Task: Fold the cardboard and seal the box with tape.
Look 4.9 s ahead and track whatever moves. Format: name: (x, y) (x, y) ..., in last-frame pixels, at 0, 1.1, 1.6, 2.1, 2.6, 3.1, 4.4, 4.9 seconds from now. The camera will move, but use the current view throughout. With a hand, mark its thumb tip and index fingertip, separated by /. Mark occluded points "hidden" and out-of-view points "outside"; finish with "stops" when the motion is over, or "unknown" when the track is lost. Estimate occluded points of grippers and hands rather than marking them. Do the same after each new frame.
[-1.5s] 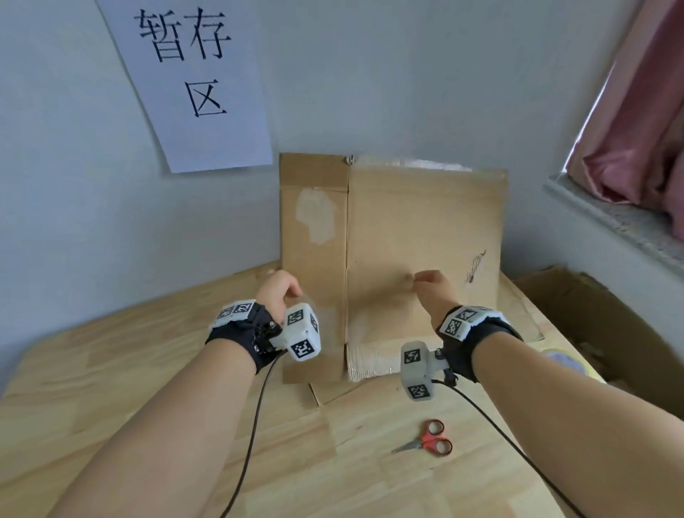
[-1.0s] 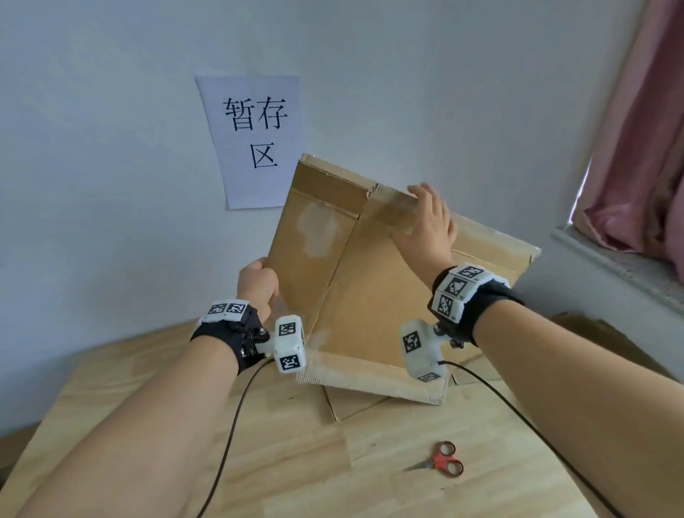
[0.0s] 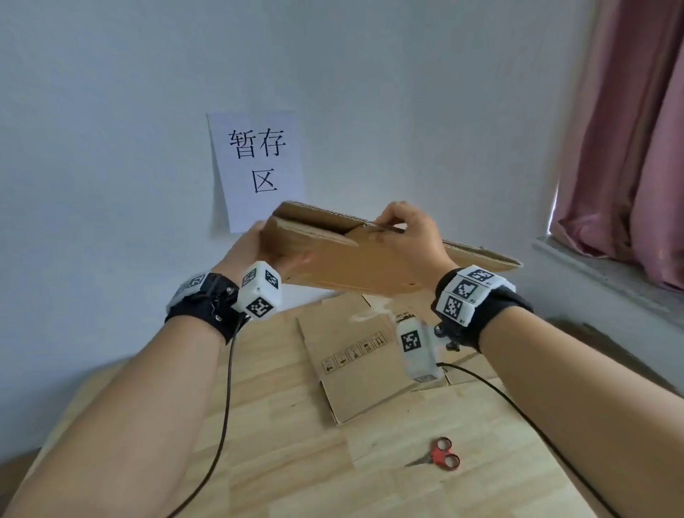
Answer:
brown cardboard box: (358, 254) (360, 281) (352, 296) (346, 309) (351, 328) (354, 331) (361, 342) (366, 343)
left hand: (280, 222)/(294, 234) (290, 319)/(295, 301) (267, 345)/(273, 326) (259, 281)/(243, 244) (321, 293)/(328, 281) (314, 307)/(318, 305) (319, 293)/(306, 285) (345, 314)/(345, 258)
right hand: (372, 236)/(376, 231) (412, 262)/(394, 248) (377, 243)/(392, 205) (367, 247)/(360, 245) (364, 261)/(355, 266) (438, 275)/(454, 242) (451, 292)/(435, 247) (459, 311)/(446, 263)

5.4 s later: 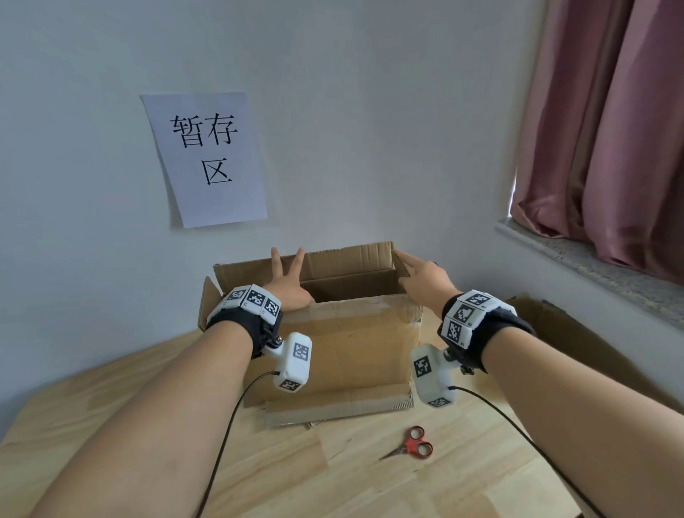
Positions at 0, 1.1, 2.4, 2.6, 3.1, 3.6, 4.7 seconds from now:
brown cardboard box: (331, 331) (321, 329) (318, 333) (318, 332) (313, 332) (317, 335) (312, 332)
left hand: (308, 308)/(303, 247) (360, 320)/(363, 308) (360, 326)/(353, 334) (368, 317)/(355, 331) (277, 293)/(270, 262) (260, 317)/(253, 287) (262, 327)/(251, 320)
right hand: (409, 280)/(395, 246) (390, 279)/(386, 241) (387, 290)/(377, 256) (388, 289)/(379, 250) (388, 287)/(377, 244) (386, 292)/(374, 246) (395, 252)/(378, 263)

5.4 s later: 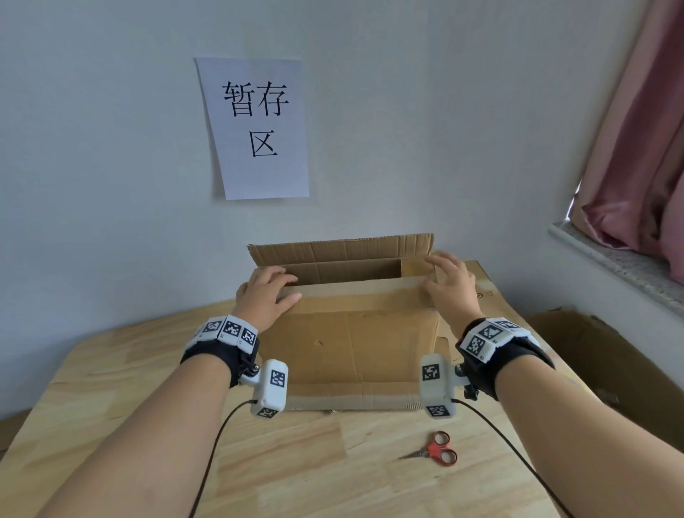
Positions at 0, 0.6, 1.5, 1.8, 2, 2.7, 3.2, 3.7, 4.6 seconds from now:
brown cardboard box: (351, 326) (347, 324) (355, 326) (352, 330) (348, 331) (348, 333) (350, 351) (358, 378) (361, 379)
left hand: (297, 291)/(296, 276) (256, 286)/(253, 287) (321, 276)/(334, 240) (329, 288)/(334, 278) (322, 291)/(330, 281) (271, 283)/(256, 268) (256, 298)/(251, 292) (264, 311)/(257, 314) (405, 391)/(400, 316)
right hand: (426, 277)/(428, 255) (430, 280)/(441, 273) (437, 286)/(446, 277) (436, 286)/(439, 277) (437, 283)/(437, 277) (431, 282)/(442, 268) (438, 275)/(442, 262) (447, 307)/(443, 287) (442, 308)/(441, 297)

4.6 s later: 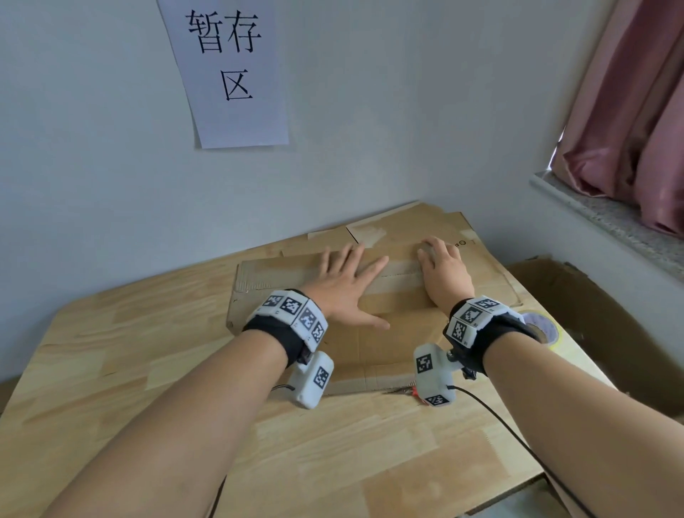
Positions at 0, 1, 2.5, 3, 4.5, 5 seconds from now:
brown cardboard box: (347, 318) (350, 306) (362, 291) (354, 293) (353, 312) (356, 309)
yellow tape roll: (539, 328) (539, 328) (518, 331) (463, 221) (463, 233) (461, 228)
red-handled scissors: (409, 391) (421, 393) (462, 387) stops
left hand: (389, 325)/(383, 257) (389, 320)/(387, 258) (390, 291)/(388, 239) (387, 294)/(386, 240) (275, 256)/(255, 251) (274, 252)/(263, 250)
right hand: (423, 248)/(423, 239) (426, 401)/(433, 400) (501, 347)/(507, 345) (458, 223)/(456, 227) (435, 246)/(444, 243) (429, 238)/(444, 240)

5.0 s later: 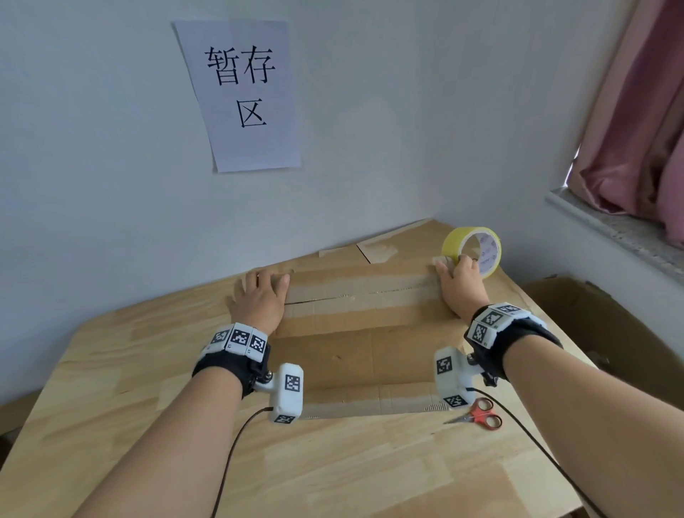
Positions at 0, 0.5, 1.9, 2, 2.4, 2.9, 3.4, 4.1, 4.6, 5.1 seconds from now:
brown cardboard box: (366, 333) (357, 336) (345, 336) (346, 337) (345, 335) (339, 339) (350, 335) (351, 334) (352, 340) (352, 340)
yellow tape roll: (471, 252) (472, 259) (323, 261) (320, 276) (320, 280) (320, 291) (325, 289) (310, 283) (310, 293) (309, 299)
left hand: (284, 275)/(274, 272) (329, 352)/(318, 277) (322, 339)/(313, 274) (322, 339)/(312, 276) (321, 338)/(312, 274) (220, 274)/(244, 273) (273, 282)/(262, 271) (274, 280)/(267, 265) (287, 278)/(306, 277) (296, 263)/(309, 262)
right hand: (439, 262)/(455, 263) (442, 265)/(456, 266) (331, 215)/(357, 236) (322, 229)/(350, 249) (336, 242)/(353, 252) (338, 249)/(355, 263) (344, 252)/(363, 262) (327, 239)/(346, 260) (326, 242)/(342, 271) (327, 245)/(341, 275)

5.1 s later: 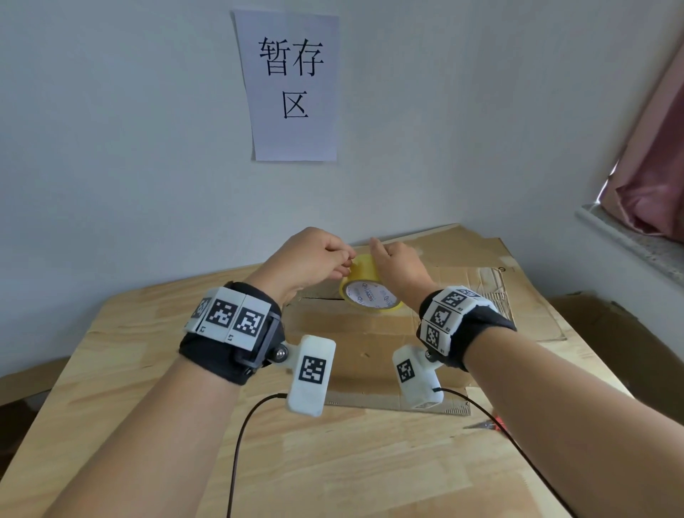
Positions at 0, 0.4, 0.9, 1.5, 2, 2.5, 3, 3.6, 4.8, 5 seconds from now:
yellow tape roll: (370, 283) (381, 283) (369, 279) (363, 277) (365, 264) (366, 272) (365, 266) (364, 270) stops
left hand: (343, 251)/(355, 252) (358, 282)/(359, 251) (345, 270)/(359, 253) (345, 252)/(348, 246) (364, 261)/(364, 272) (354, 248)/(345, 251) (352, 256)/(352, 252) (348, 256)/(345, 246) stops
right hand: (373, 237)/(387, 267) (362, 238)/(366, 273) (373, 265)/(368, 275) (378, 267)/(364, 277) (387, 264)/(367, 270) (387, 264)/(370, 275) (387, 258)/(366, 266) (386, 259)/(371, 267) (390, 266)/(381, 273) (391, 267)/(389, 272)

